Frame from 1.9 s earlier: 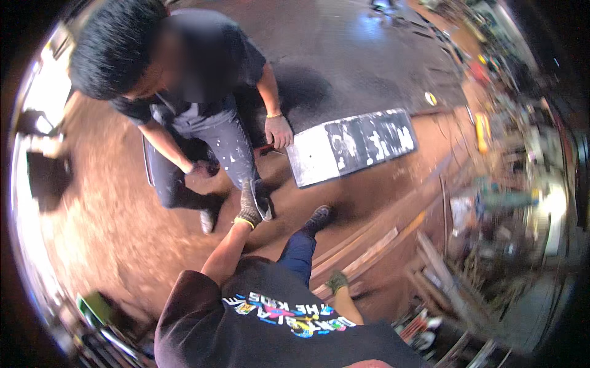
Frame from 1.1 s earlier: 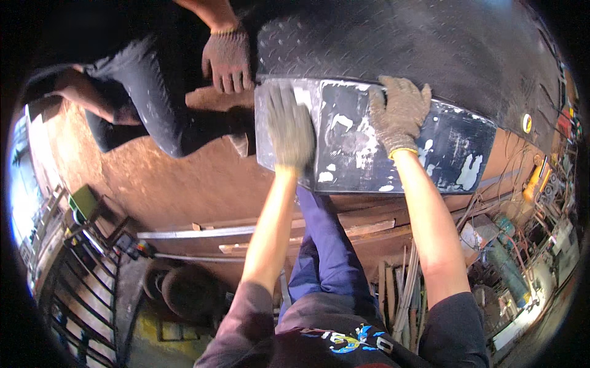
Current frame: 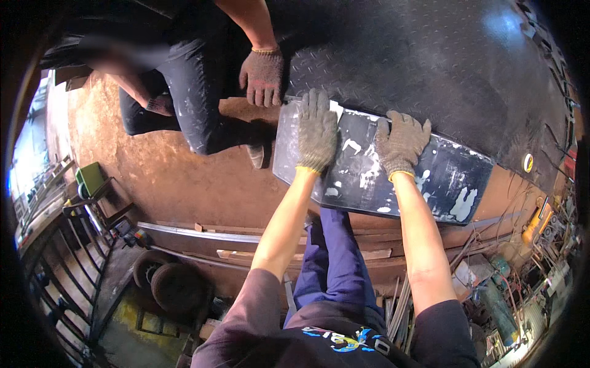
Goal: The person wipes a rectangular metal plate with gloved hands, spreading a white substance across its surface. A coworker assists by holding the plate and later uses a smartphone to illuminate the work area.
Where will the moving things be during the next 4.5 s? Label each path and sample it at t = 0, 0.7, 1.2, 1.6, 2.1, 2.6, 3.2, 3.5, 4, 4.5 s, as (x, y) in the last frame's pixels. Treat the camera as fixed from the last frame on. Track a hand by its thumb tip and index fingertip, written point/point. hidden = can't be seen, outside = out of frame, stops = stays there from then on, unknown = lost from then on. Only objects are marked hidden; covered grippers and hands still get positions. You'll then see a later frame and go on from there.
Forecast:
small white sandpaper sheet: (330, 112) (312, 116) (316, 161) (307, 160) (282, 145) (324, 160) (302, 123) (294, 115) (320, 113) (293, 104)
left hand: (330, 138)/(321, 115) (323, 135)/(314, 115) (311, 149)/(301, 131) (303, 161)/(293, 144) (288, 150)/(279, 137) (315, 160)/(306, 138) (309, 118)/(297, 104) (308, 120)/(298, 107) (313, 111)/(300, 104) (296, 108)/(292, 107)

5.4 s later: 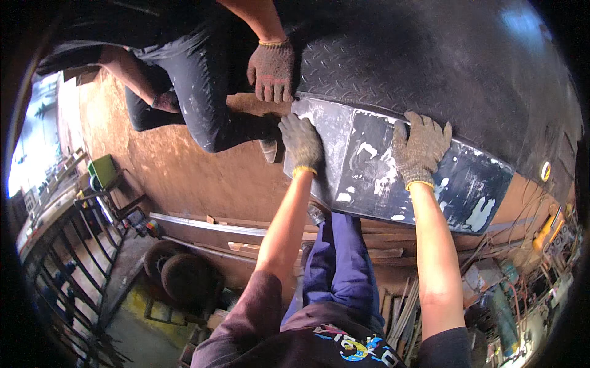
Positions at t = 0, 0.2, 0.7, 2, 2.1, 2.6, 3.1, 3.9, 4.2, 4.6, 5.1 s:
small white sandpaper sheet: (304, 121) (320, 125) (313, 131) (308, 123) (317, 123) (289, 135) (305, 124) (294, 130) (297, 127) (305, 126) (318, 138)
left hand: (310, 129)/(305, 123) (317, 131)/(310, 123) (316, 135)/(310, 129) (315, 128)/(306, 123) (312, 129)/(304, 124) (317, 131)/(310, 126) (313, 130)/(308, 127) (309, 135)/(304, 129) (310, 131)/(305, 127) (314, 130)/(308, 127) (326, 149)/(319, 139)
right hand: (397, 122)/(410, 112) (396, 122)/(409, 114) (400, 121)/(412, 112) (399, 117)/(409, 109) (398, 117)/(408, 110) (399, 118)/(410, 109) (396, 118)/(407, 108) (393, 161)/(452, 53) unknown

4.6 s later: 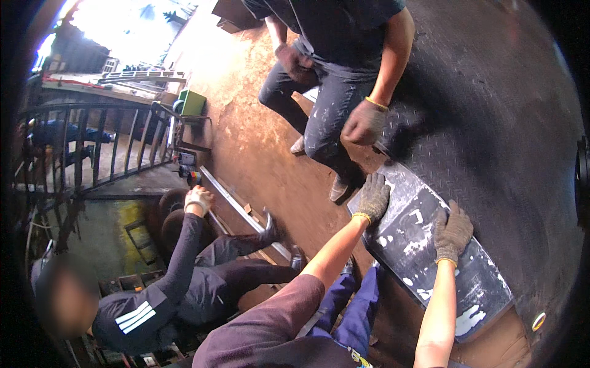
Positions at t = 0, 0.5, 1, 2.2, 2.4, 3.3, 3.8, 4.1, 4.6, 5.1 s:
small white sandpaper sheet: (383, 184) (385, 200) (397, 205) (408, 186) (405, 199) (374, 196) (379, 218) (365, 206) (393, 202) (388, 189)
left hand: (388, 190)/(384, 186) (385, 211)/(385, 201) (394, 208)/(392, 198) (407, 192)/(403, 182) (407, 202)/(399, 184) (378, 204)/(374, 195) (375, 216)/(371, 208) (365, 206)/(359, 194) (388, 203)/(390, 188) (389, 192)/(385, 177)
right hand: (440, 213)/(454, 200) (450, 212)/(462, 203) (451, 215)/(461, 205) (453, 219)/(462, 210) (453, 218)/(462, 210) (448, 218)/(459, 210) (447, 217)/(459, 208) (441, 215)/(454, 208) stops

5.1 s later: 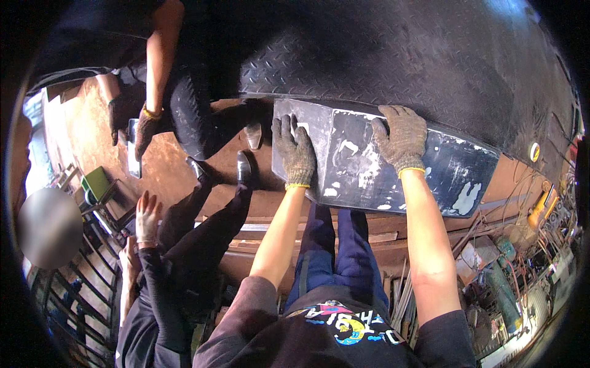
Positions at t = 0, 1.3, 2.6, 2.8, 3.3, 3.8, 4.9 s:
small white sandpaper sheet: (299, 130) (276, 113) (304, 132) (278, 118) (294, 143) (314, 164) (288, 142)
left hand: (302, 133)/(287, 120) (278, 111)/(272, 110) (304, 133)/(295, 121) (281, 122)/(274, 113) (297, 150)/(290, 141) (317, 168)/(307, 157) (295, 143)/(288, 134)

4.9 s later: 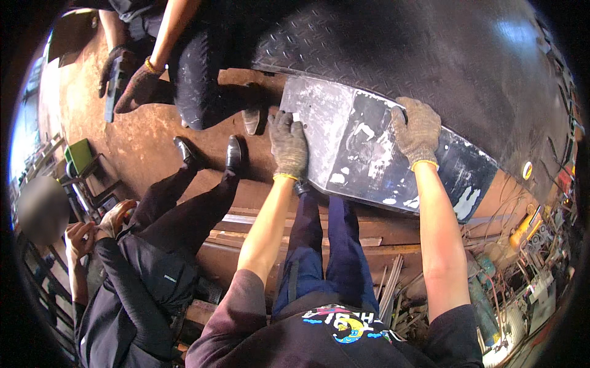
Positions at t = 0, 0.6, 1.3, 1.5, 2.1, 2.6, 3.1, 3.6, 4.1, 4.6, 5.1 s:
small white sandpaper sheet: (295, 123) (309, 108) (329, 124) (324, 124) (322, 117) (321, 116) (296, 104) (322, 93) (291, 87) (334, 105) (334, 116)
left hand: (302, 125)/(295, 115) (313, 117)/(306, 103) (338, 135)/(330, 119) (336, 134)/(327, 118) (339, 131)/(331, 117) (336, 130)/(329, 117) (299, 102)/(290, 100) (325, 99)/(315, 89) (304, 91)/(292, 86) (343, 107)/(327, 98) (350, 129)/(338, 109)
right hand: (392, 110)/(401, 99) (392, 107)/(400, 97) (371, 165)/(390, 139) (374, 154)/(396, 128) (376, 140)/(388, 112) (390, 94)/(409, 66) (368, 94)/(376, 90) (378, 97)/(383, 93) (377, 101)/(384, 91) (388, 100)/(394, 91) (389, 97)/(393, 87)

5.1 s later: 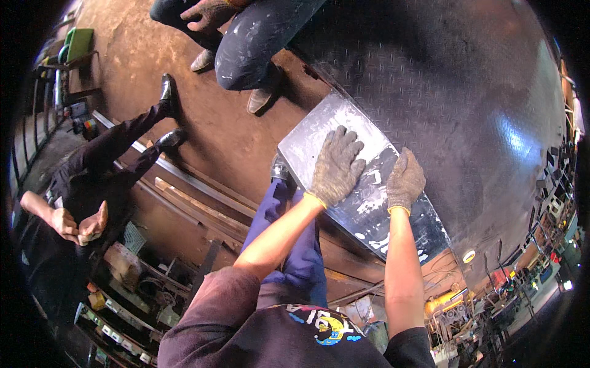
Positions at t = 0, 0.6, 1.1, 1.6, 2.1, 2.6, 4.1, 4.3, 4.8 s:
small white sandpaper sheet: (350, 145) (318, 147) (326, 159) (298, 135) (332, 151) (315, 118) (366, 128) (342, 110) (340, 109)
left hand: (357, 163)/(357, 142) (328, 158)/(321, 142) (337, 177)/(337, 154) (303, 143)/(298, 131) (341, 169)/(341, 150) (323, 124)/(318, 114) (365, 142)/(363, 129) (346, 125)/(343, 112) (341, 115)/(335, 104)
right hand: (400, 155)/(406, 148) (401, 153)/(406, 148) (402, 156)/(404, 154) (399, 154)/(402, 153) (401, 155)/(403, 154) (395, 156)/(398, 153) (390, 156)/(395, 154) stops

